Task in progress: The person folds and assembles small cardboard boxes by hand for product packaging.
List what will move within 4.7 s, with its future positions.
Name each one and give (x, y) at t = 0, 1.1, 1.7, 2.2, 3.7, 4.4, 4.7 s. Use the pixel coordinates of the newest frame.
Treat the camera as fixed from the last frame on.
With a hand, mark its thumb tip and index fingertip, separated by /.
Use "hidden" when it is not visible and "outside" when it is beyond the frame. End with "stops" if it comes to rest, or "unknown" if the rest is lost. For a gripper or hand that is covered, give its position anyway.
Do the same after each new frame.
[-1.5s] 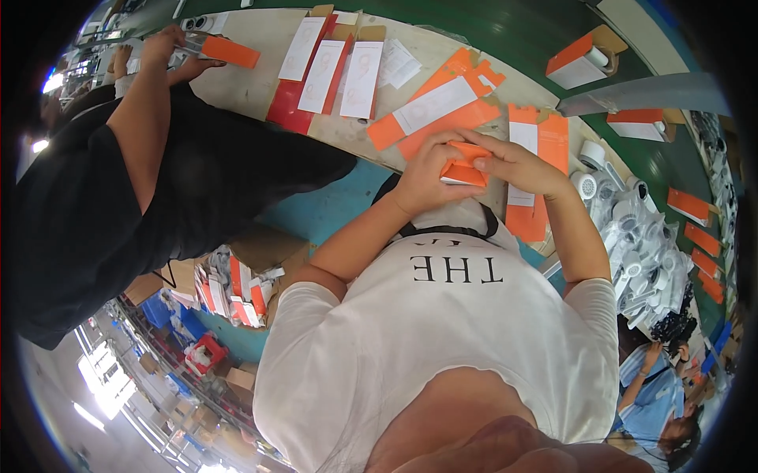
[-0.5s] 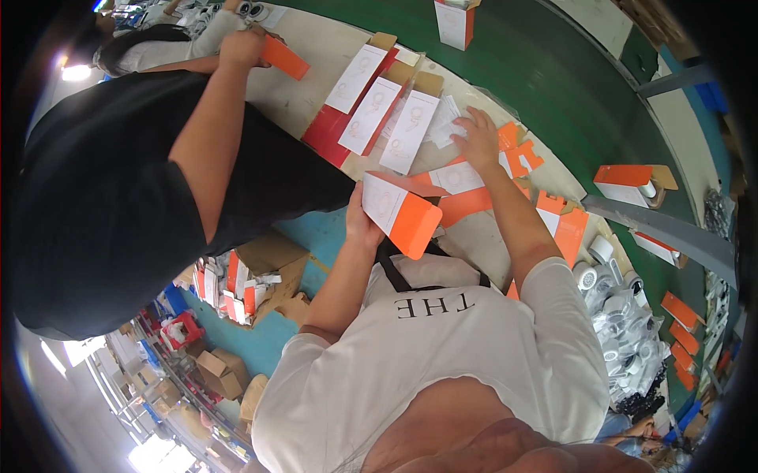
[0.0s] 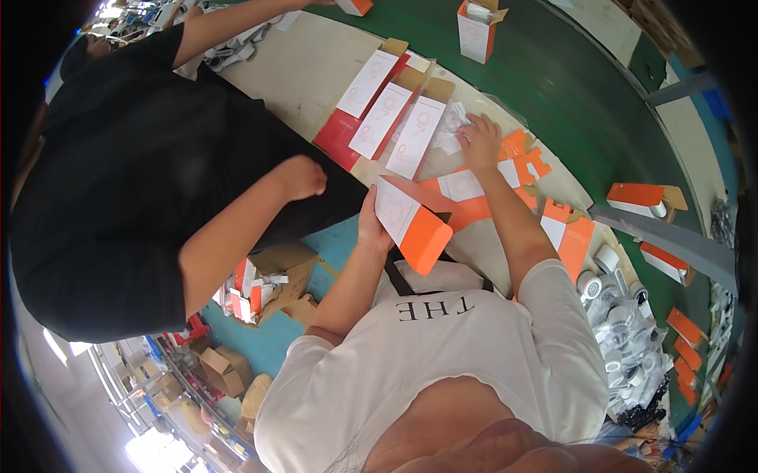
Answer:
orange and white cardboard box: (412, 222) (483, 208) (370, 95) (339, 78) stops
orange and white cardboard box: (566, 236) (566, 236) (553, 254) (562, 272) (505, 262) (497, 265) (405, 210)
left hand: (373, 186)/(394, 181) (438, 251)/(436, 211) (379, 129)/(346, 107) (520, 260)/(533, 244) (505, 281)/(504, 252) (502, 285)/(507, 244) (412, 195)/(381, 166)
right hand: (460, 137)/(459, 130) (499, 234)/(503, 220) (530, 256)/(553, 239) (549, 269)/(573, 249) (517, 270)/(513, 265) (527, 234)/(501, 212) (464, 150)/(466, 136)

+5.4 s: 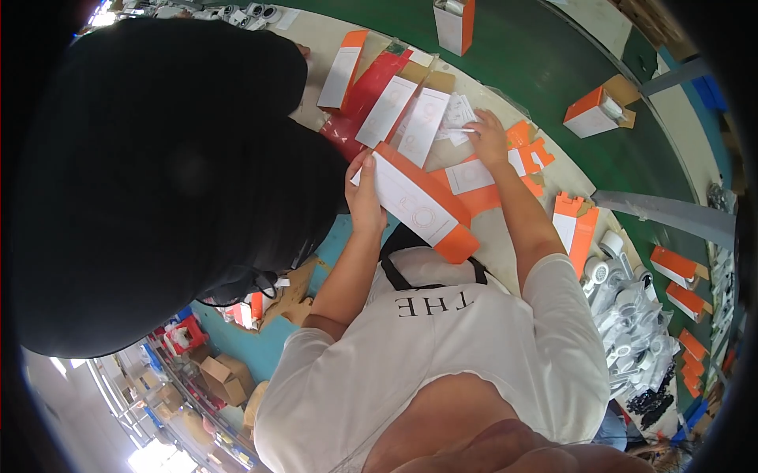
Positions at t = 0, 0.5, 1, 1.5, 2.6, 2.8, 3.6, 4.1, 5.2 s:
orange and white cardboard box: (415, 203) (424, 184) (468, 211) (451, 189) (384, 95) (374, 109) stops
orange and white cardboard box: (574, 231) (574, 231) (574, 231) (574, 231) (574, 231) (572, 249) (577, 298) (559, 295) (545, 277)
white printed paper leaflet: (458, 128) (500, 217) hidden hidden hidden hidden hidden hidden hidden
white printed paper leaflet: hidden hidden hidden (525, 208) (545, 236) stops
left hand: (368, 157)/(368, 151) (381, 166)/(401, 158) (423, 182)/(441, 178) (412, 182)/(432, 180) (394, 135)/(362, 103) (460, 143)/(452, 117) (527, 299)/(549, 242) (515, 304)/(538, 242) (512, 269)/(513, 241)
right hand: (470, 133)/(467, 121) (529, 215)/(522, 204) (495, 238)/(489, 225) (539, 204)/(540, 194) (545, 241)/(572, 225) (540, 258)/(559, 241) (542, 266)/(574, 235) (536, 258)/(554, 217) (534, 259)/(527, 255)

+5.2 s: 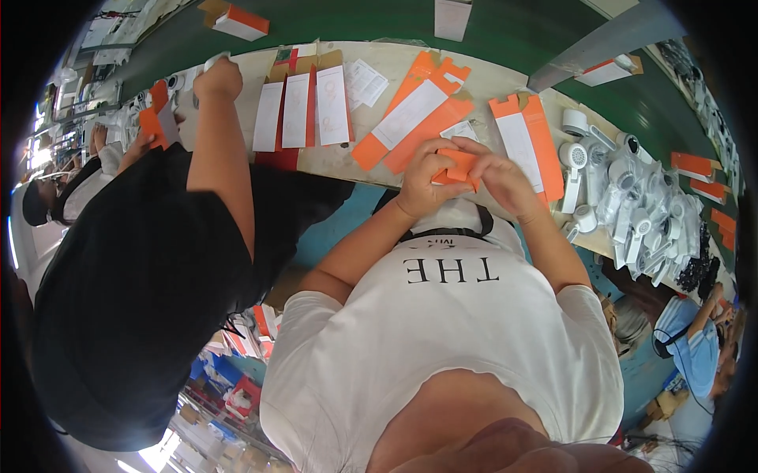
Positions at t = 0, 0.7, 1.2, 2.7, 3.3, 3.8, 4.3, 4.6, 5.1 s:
orange and white cardboard box: (457, 168) (456, 158) (372, 159) (361, 97) (278, 123) stops
orange and white cardboard box: (527, 144) (527, 144) (527, 144) (527, 144) (518, 143) (496, 170) (457, 163) stops
white printed paper leaflet: (459, 132) (459, 132) (456, 148) hidden hidden hidden hidden hidden hidden
left hand: (470, 191)/(454, 162) (472, 189)/(458, 152) (339, 141)/(356, 132) (348, 147)/(321, 114) (508, 141)/(507, 130) (496, 199)/(497, 145) (465, 181)/(438, 141) (466, 189)/(432, 138) (454, 174)/(448, 163)
right hand: (484, 170)/(473, 168) (456, 157)/(446, 127) (476, 151)/(472, 143) (462, 134)/(465, 101) (504, 179)/(507, 156) (501, 169)/(513, 129) (486, 168)/(471, 124) (487, 154)/(469, 123) (473, 159)/(462, 126)

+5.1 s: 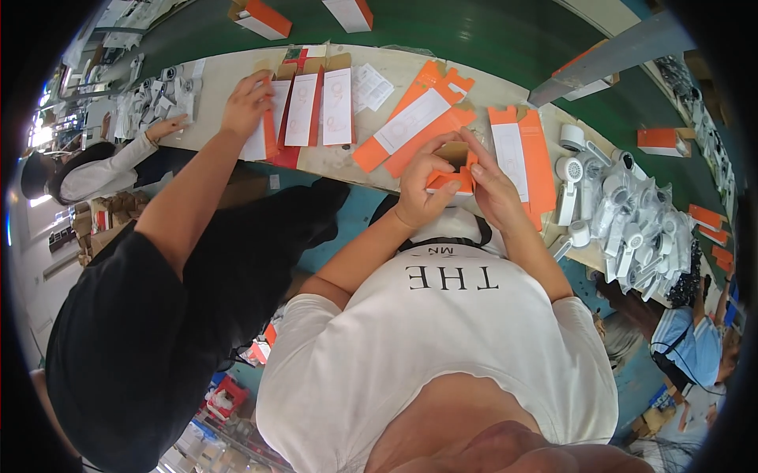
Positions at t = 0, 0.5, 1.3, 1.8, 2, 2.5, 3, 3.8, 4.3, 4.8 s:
orange and white cardboard box: (454, 169) (464, 180) (392, 152) (342, 136) (358, 137) (375, 147) (398, 162) (429, 143) (318, 101) (203, 90)
white printed paper leaflet: hidden hidden (359, 83) (371, 89) (384, 97) (419, 122) hidden hidden hidden hidden
left hand: (455, 178)/(450, 167) (458, 178)/(455, 167) (430, 173)/(404, 143) (337, 143)/(320, 141) (296, 136)/(312, 128) (326, 155)/(346, 142) (349, 159)/(366, 149) (402, 169)/(390, 129) (304, 96)/(290, 87) (511, 151)/(506, 126)
right hand: (475, 165)/(466, 133) (472, 176)/(460, 154) (416, 122)/(386, 122) (393, 101)/(387, 97) (401, 85)/(396, 78) (434, 131)/(429, 124) (435, 169)/(425, 162) (422, 183)/(417, 172) (524, 177)/(548, 161) (538, 176)/(537, 166)

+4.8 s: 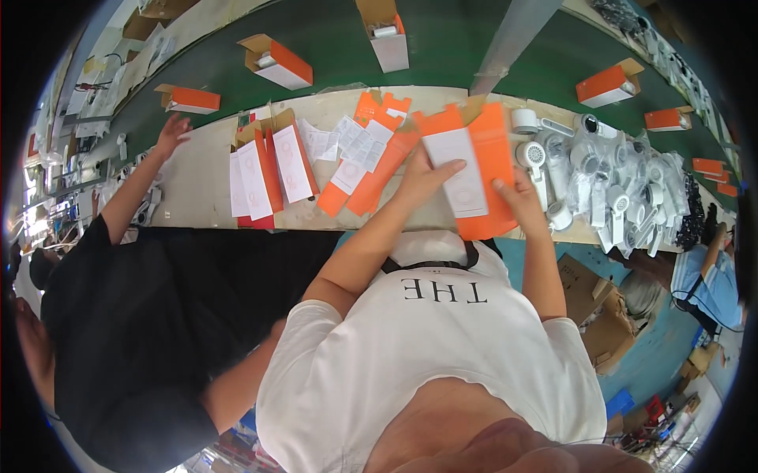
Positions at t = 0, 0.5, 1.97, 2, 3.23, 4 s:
orange and white cardboard box: (469, 171) (423, 196) (399, 203) (399, 203) (326, 206) (355, 186)
left hand: (459, 162)/(451, 137) (423, 221)/(425, 174) (433, 225)/(407, 187) (433, 225)/(407, 185) (313, 195)/(322, 184) (319, 191)/(337, 177)
right hand: (496, 177)/(494, 167) (438, 190)/(439, 146) (411, 200)/(399, 165) (411, 199)/(399, 164) (382, 154)/(378, 144) (374, 182)/(369, 183)

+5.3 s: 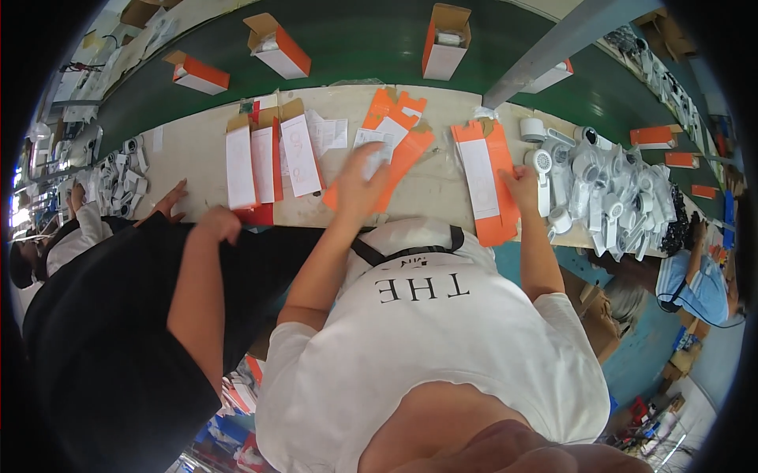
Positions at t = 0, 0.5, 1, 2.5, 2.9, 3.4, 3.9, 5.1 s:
orange and white cardboard box: (486, 177) (486, 170) (449, 171) (439, 190) (443, 189) (333, 188) (337, 209) (356, 191)
white printed paper leaflet: (372, 142) (372, 142) (372, 142) (372, 142) (372, 142) (364, 140) (361, 90) (361, 90)
white printed paper leaflet: hidden hidden hidden hidden hidden hidden (366, 146) (396, 182)
left hand: (384, 167)/(378, 146) (452, 171)/(441, 146) (442, 196)/(448, 168) (459, 214)/(434, 187) (465, 211)/(438, 170) (260, 181)/(262, 171) (292, 206)/(308, 189) (301, 198)/(315, 180)
right hand: (504, 172)/(514, 170) (520, 167)/(519, 154) (460, 166)/(458, 132) (447, 190)/(432, 161) (444, 187)/(427, 156) (379, 147)/(377, 134) (407, 118)/(399, 116) (376, 173)/(368, 159)

